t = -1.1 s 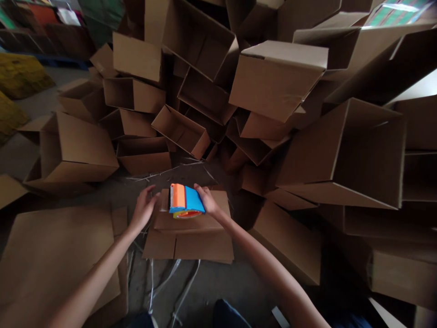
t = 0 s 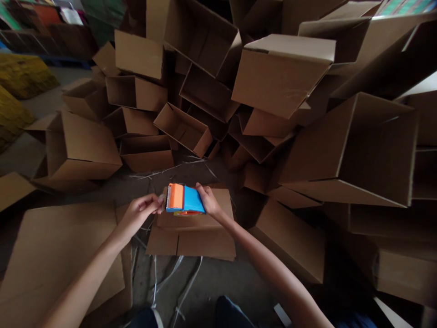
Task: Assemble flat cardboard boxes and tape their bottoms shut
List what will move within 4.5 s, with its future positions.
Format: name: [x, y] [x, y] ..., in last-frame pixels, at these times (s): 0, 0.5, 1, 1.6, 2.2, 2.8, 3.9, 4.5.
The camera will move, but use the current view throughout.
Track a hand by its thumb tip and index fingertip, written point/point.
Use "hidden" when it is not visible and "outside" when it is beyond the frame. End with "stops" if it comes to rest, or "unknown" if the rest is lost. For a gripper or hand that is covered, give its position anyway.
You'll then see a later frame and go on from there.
blue and orange tape dispenser: [186, 199] [186, 199] [184, 195] [187, 194] [186, 194] [197, 192] [204, 198] [205, 198]
left hand: [165, 199]/[158, 211] [165, 197]/[156, 211] [162, 194]/[154, 205] [162, 191]/[156, 202] [161, 193]/[153, 204] [150, 191]/[142, 200] [143, 202]/[136, 211] [148, 202]/[143, 209]
right hand: [196, 181]/[204, 194] [198, 183]/[204, 195] [197, 179]/[207, 194] [197, 176]/[207, 192] [190, 188]/[202, 193] [202, 209]/[205, 195] [206, 202]/[214, 198] [208, 200]/[219, 199]

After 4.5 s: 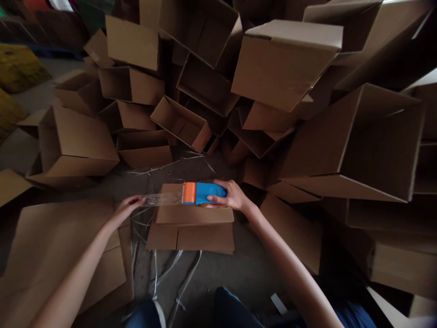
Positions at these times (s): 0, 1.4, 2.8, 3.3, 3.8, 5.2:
left hand: [146, 199]/[141, 206] [163, 204]/[164, 206] [160, 207]/[161, 210] [152, 190]/[154, 191] [159, 176]/[157, 167] [165, 179]/[166, 184]

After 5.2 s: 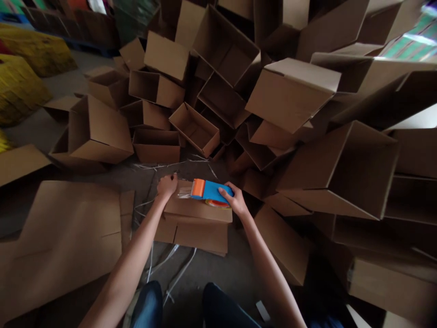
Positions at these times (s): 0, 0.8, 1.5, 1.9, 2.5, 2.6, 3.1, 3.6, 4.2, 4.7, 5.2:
blue and orange tape dispenser: [212, 192] [210, 196] [235, 197] [261, 201] [272, 206] [272, 206] [282, 212] [276, 208] [267, 208] [251, 208] [249, 205]
right hand: [219, 188]/[224, 193] [217, 190]/[228, 198] [238, 192]/[251, 196] [264, 194]/[271, 201] [275, 200]/[276, 203] [275, 201]/[278, 205] [285, 206]/[289, 212] [278, 204]/[285, 209] [267, 204]/[274, 210] [248, 204]/[256, 209] [242, 207]/[250, 206]

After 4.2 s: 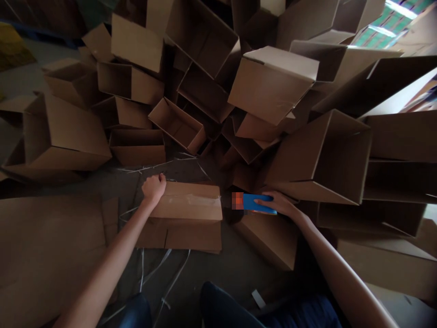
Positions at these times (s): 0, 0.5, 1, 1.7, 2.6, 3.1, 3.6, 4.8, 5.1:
blue and orange tape dispenser: [255, 203] [240, 205] [238, 203] [235, 204] [233, 204] [226, 214] [266, 217] [273, 230] [273, 230]
left hand: [161, 175]/[160, 180] [163, 176]/[161, 182] [168, 177]/[165, 182] [169, 178]/[166, 181] [170, 179]/[167, 181] [168, 179]/[166, 183] [167, 178]/[165, 182] [169, 177]/[165, 183] [182, 173]/[180, 176]
right hand: [255, 199]/[263, 203] [237, 201]/[246, 205] [231, 204]/[239, 203] [230, 204]/[238, 200] [230, 203]/[237, 198] [221, 215]/[224, 213] [271, 226]/[271, 223] [182, 183]/[182, 180] [185, 184]/[184, 181]

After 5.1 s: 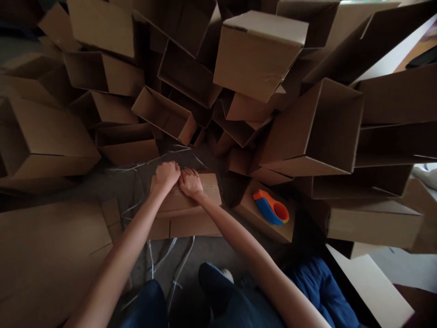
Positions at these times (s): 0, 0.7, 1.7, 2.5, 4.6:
left hand: [176, 165]/[174, 169] [183, 165]/[182, 168] [188, 169]/[188, 172] [196, 186]/[190, 175] [185, 187]/[182, 171]
right hand: [180, 176]/[179, 174] [194, 167]/[187, 166] [193, 173]/[192, 164] [209, 189]/[210, 182] [205, 181]/[210, 178]

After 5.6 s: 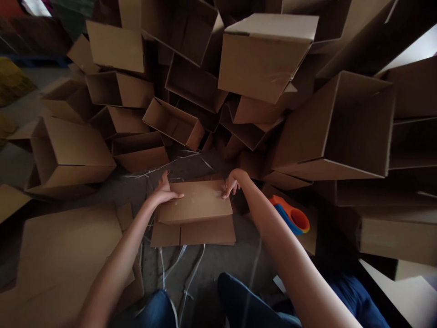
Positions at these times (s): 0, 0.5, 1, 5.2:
small brown cardboard box: [196, 200] [195, 201] [195, 201] [149, 170]
flattened cardboard box: [194, 233] [194, 233] [194, 233] [195, 217]
left hand: [184, 195]/[165, 171] [181, 200]/[176, 191] [181, 199]/[178, 192] [163, 206]/[162, 206]

